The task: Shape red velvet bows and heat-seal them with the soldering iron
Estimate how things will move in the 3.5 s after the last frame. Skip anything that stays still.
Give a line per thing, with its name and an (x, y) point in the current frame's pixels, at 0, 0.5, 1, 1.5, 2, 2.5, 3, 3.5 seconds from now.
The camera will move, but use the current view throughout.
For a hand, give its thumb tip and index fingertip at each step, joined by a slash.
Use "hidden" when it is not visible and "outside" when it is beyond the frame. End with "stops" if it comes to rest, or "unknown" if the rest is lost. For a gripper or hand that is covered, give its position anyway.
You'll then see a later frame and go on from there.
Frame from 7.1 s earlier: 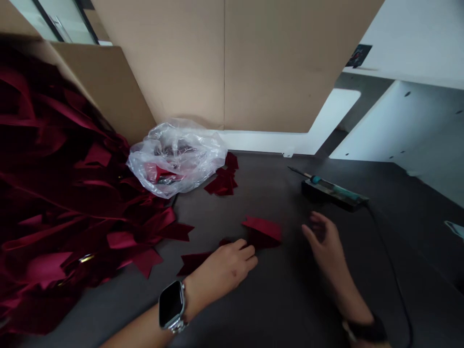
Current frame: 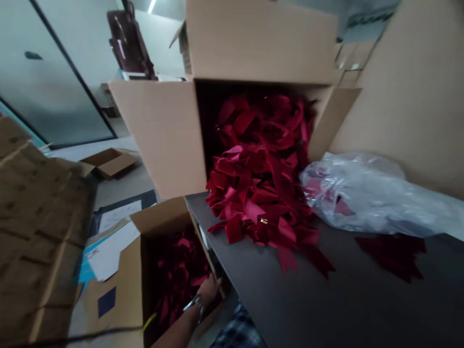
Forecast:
red velvet bow with gold tie: (272, 235) (272, 235) (324, 231) outside outside outside stops

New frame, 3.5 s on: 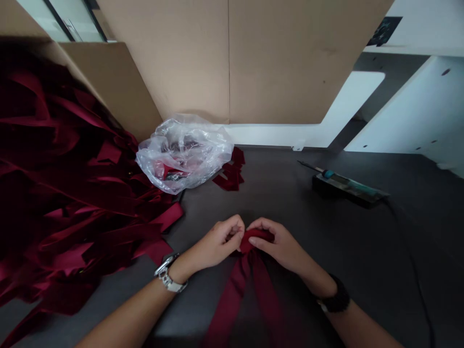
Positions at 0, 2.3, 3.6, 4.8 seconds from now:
small red velvet strip: (254, 238) (237, 197) (251, 235) (251, 237)
left hand: (245, 233)/(240, 240) (221, 202)/(214, 204) (251, 234)/(245, 236) (247, 234)/(243, 232)

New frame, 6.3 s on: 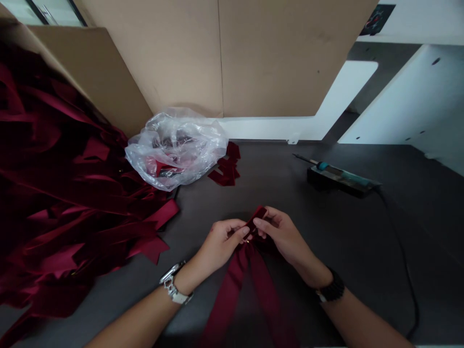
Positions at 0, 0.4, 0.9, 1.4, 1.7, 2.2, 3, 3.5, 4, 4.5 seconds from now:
red velvet bow with gold tie: (246, 253) (246, 253) (253, 246) (240, 219) (243, 227) (248, 237) (252, 238) (247, 236) (246, 233) (245, 232)
small red velvet strip: (256, 217) (253, 217) (284, 199) (312, 204) (274, 214) (262, 214) (263, 211) (258, 216) (258, 216) (254, 215)
left hand: (251, 228)/(252, 241) (246, 226)/(247, 238) (244, 250)/(258, 234) (240, 218)/(243, 212) (250, 228)/(247, 212) (247, 232)/(249, 214) (253, 236)/(248, 234) (254, 230)/(245, 222) (248, 222)/(241, 229) (243, 218)/(236, 225)
right hand: (252, 218)/(258, 226) (251, 221)/(254, 224) (278, 201)/(284, 207) (307, 201)/(300, 212) (266, 220)/(262, 213) (259, 218)/(256, 216) (259, 214)/(256, 209) (253, 218)/(252, 215) (252, 222)/(254, 217) (254, 219)/(258, 217)

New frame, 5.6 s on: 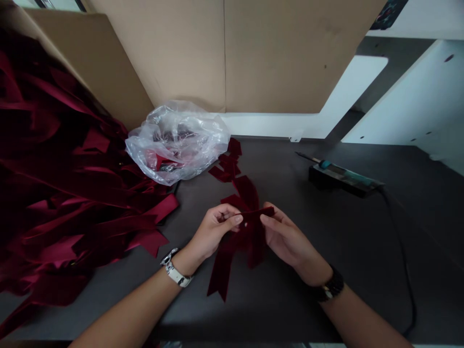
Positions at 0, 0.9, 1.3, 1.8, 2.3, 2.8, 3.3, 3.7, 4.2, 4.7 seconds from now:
red velvet bow with gold tie: (246, 228) (245, 225) (244, 223) (243, 222) (244, 219) (245, 221) stops
right hand: (261, 218)/(265, 218) (256, 217)/(256, 213) (257, 217)/(262, 216) (250, 217)/(257, 224) (250, 218)/(252, 223) (255, 213)/(259, 221) (254, 218)/(257, 218) (254, 220)/(256, 219) (253, 216)/(259, 222) (253, 220)/(253, 221)

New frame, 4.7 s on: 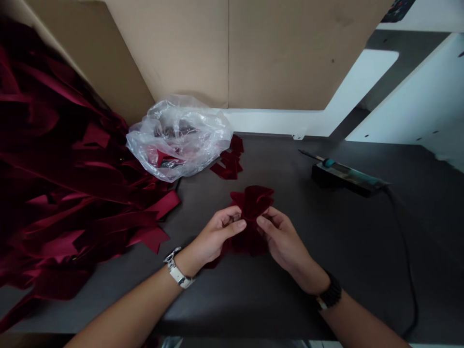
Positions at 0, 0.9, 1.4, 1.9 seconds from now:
red velvet bow with gold tie: (250, 220) (256, 227) (241, 232) (244, 226)
left hand: (249, 223)/(250, 221) (251, 242)/(259, 232) (240, 234)/(220, 253) (250, 231)/(247, 223)
right hand: (256, 219)/(256, 219) (256, 237)/(243, 226) (252, 228)/(252, 228) (250, 226)/(249, 224)

